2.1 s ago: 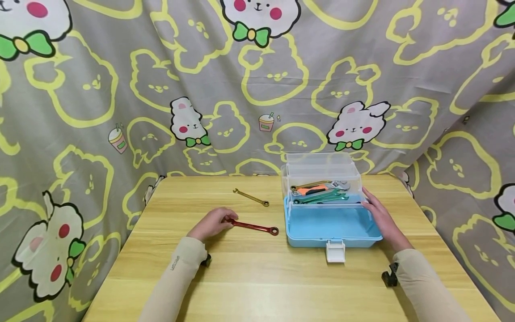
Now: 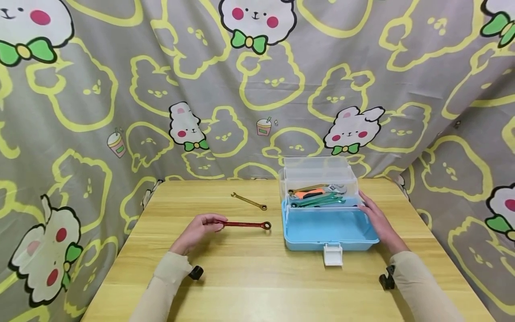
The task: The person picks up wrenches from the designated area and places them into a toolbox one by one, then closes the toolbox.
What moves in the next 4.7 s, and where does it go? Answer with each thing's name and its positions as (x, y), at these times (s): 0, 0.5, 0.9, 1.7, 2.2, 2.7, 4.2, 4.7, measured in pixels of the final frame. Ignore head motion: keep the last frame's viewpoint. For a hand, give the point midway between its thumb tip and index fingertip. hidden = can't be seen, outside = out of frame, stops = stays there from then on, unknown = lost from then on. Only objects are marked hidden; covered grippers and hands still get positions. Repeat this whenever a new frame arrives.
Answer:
red wrench: (243, 224) (239, 209) (241, 195) (258, 187) (271, 178) (284, 178) (305, 177) (312, 175)
left hand: (225, 224) (218, 213) (222, 204) (240, 195) (254, 185) (269, 181) (289, 180) (295, 176)

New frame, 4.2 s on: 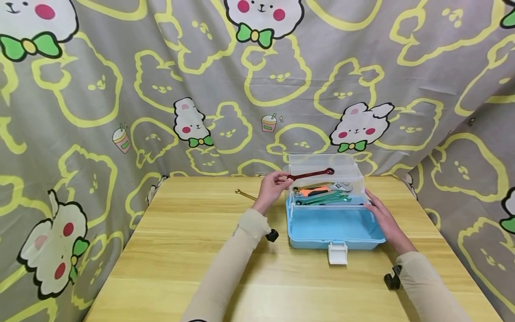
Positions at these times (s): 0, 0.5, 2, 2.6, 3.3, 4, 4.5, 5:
left hand: (294, 177) (300, 174) (261, 189) (245, 198) (241, 203) (239, 205) (240, 208) (243, 208)

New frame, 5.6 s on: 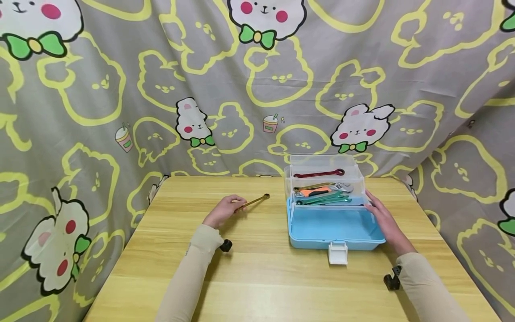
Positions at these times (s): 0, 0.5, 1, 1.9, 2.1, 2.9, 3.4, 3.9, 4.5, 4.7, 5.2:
gold wrench: (253, 201) (256, 200) (258, 188) (275, 168) (280, 167) (288, 169) (289, 166) (289, 162) (305, 162) (307, 162) (311, 163)
left hand: (245, 203) (249, 204) (249, 196) (266, 176) (271, 174) (283, 173) (282, 170) (279, 163) (290, 163) stops

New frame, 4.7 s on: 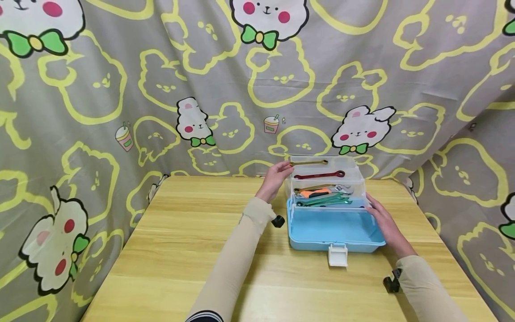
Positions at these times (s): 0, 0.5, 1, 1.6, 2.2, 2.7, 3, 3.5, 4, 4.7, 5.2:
left hand: (292, 164) (294, 164) (294, 169) (295, 196) (296, 212) (296, 208) stops

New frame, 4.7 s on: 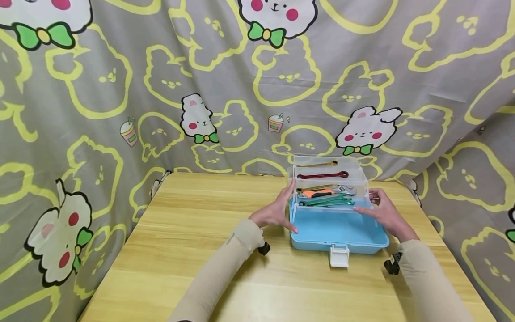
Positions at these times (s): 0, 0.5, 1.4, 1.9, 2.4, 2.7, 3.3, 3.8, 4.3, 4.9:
left hand: (297, 205) (297, 205) (299, 208) (300, 208) (300, 198) (299, 195) (300, 198) (294, 197) (295, 196) (293, 205)
right hand: (363, 199) (363, 195) (372, 204) (385, 194) (386, 193) (386, 192) (381, 196) (392, 191) (396, 190) (395, 202)

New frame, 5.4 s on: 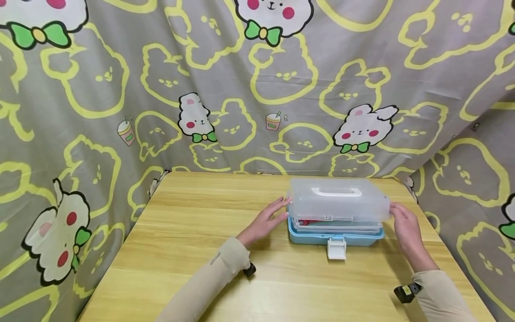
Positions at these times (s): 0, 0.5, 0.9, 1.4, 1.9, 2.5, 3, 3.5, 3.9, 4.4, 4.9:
left hand: (291, 207) (291, 210) (292, 213) (293, 214) (291, 205) (304, 201) stops
right hand: (389, 207) (387, 213) (383, 215) (381, 214) (373, 208) (375, 228) (346, 243) (335, 243) stops

